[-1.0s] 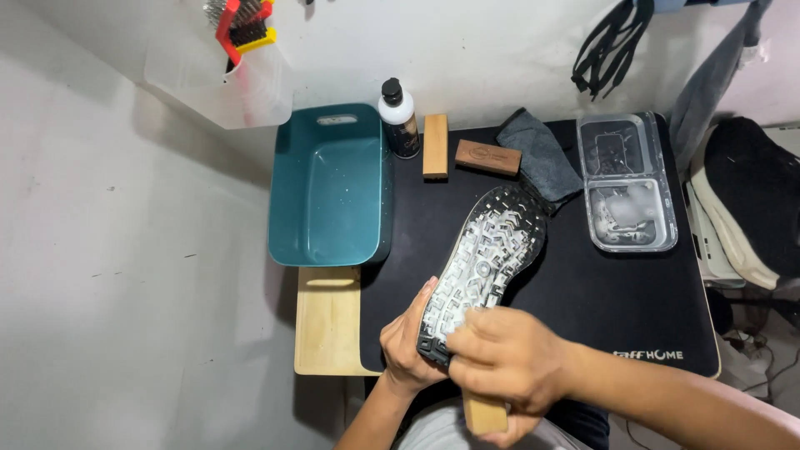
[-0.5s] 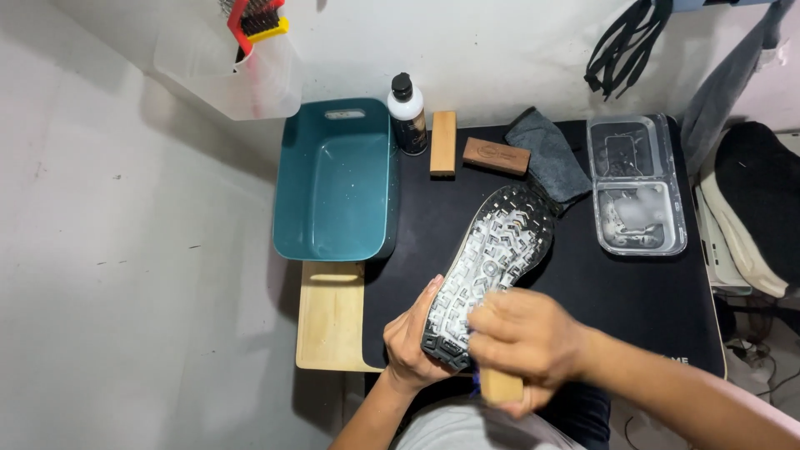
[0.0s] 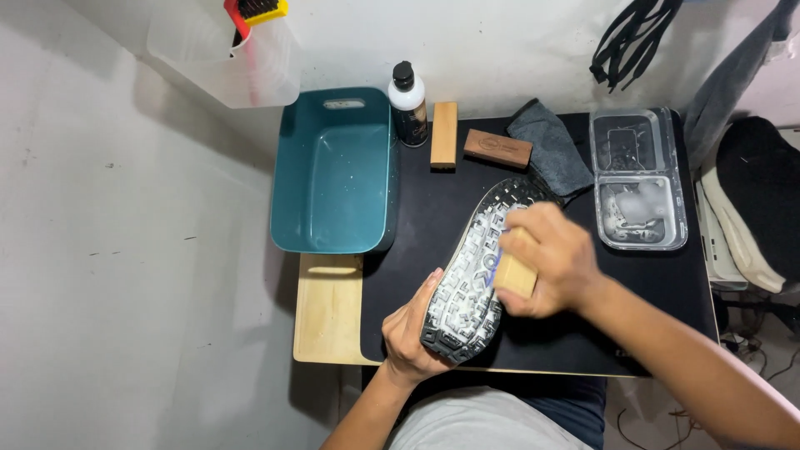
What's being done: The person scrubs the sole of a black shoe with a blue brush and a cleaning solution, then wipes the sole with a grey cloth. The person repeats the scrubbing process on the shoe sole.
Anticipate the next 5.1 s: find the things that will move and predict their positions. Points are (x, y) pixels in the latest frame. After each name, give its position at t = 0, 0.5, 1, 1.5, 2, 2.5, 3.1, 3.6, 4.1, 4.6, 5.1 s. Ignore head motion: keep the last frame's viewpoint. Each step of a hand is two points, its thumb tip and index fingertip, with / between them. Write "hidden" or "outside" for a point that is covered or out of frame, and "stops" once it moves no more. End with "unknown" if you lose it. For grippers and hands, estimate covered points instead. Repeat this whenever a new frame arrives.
wooden brush with blue bristles: (518, 264) (528, 236) (502, 320) (488, 391) (503, 310) (528, 233) (481, 406) (496, 363) (520, 250) (509, 258) (462, 351)
left hand: (468, 343)/(430, 281) (467, 346)/(428, 281) (468, 346)/(430, 283) (463, 345)/(429, 281) (460, 342)/(429, 282) (467, 344)/(427, 281) (461, 347)/(426, 284) (459, 342)/(424, 283) (467, 345)/(425, 284) (462, 346)/(425, 282) (442, 335)/(424, 284)
right hand: (496, 302)/(501, 259) (500, 269)/(513, 232) (493, 336)/(494, 291) (487, 420)/(470, 347) (503, 344)/(490, 290) (495, 266)/(513, 234) (466, 426)/(460, 356) (494, 376)/(477, 333) (491, 285)/(506, 247) (481, 289)/(495, 250) (450, 369)/(450, 314)

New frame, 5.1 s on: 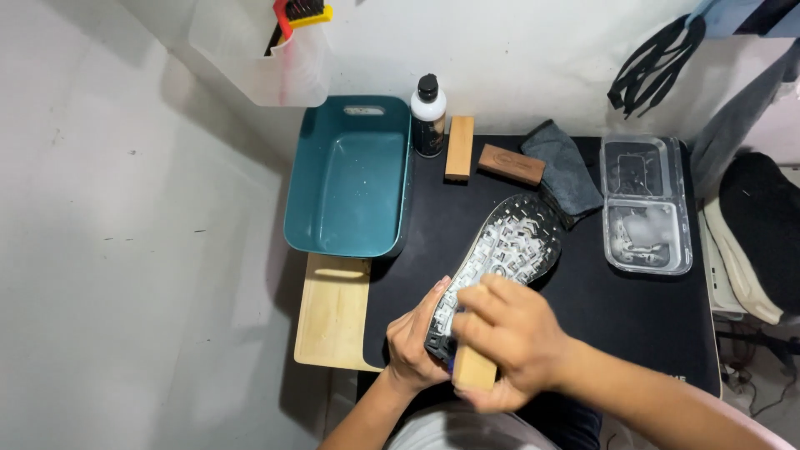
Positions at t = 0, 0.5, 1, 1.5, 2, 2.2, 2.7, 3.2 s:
black shoe with treaded sole: (492, 275) (490, 271) (478, 293) (483, 284) (493, 279) (492, 281) (499, 279) (501, 276)
wooden brush with blue bristles: (478, 352) (460, 358) (487, 246) (498, 284) (490, 364) (527, 283) (530, 287) (508, 378)
left hand: (456, 337)/(439, 286) (449, 322)/(437, 286) (473, 350)/(437, 287) (473, 362)/(438, 290) (471, 352)/(442, 287) (480, 356)/(442, 290) (489, 350)/(448, 287) (491, 348)/(450, 287)
right hand: (467, 370)/(466, 316) (450, 386)/(439, 330) (456, 286)/(471, 241) (472, 312)/(484, 265) (481, 385)/(481, 329) (501, 318)/(510, 275) (502, 316)/(518, 272) (506, 406)/(491, 342)

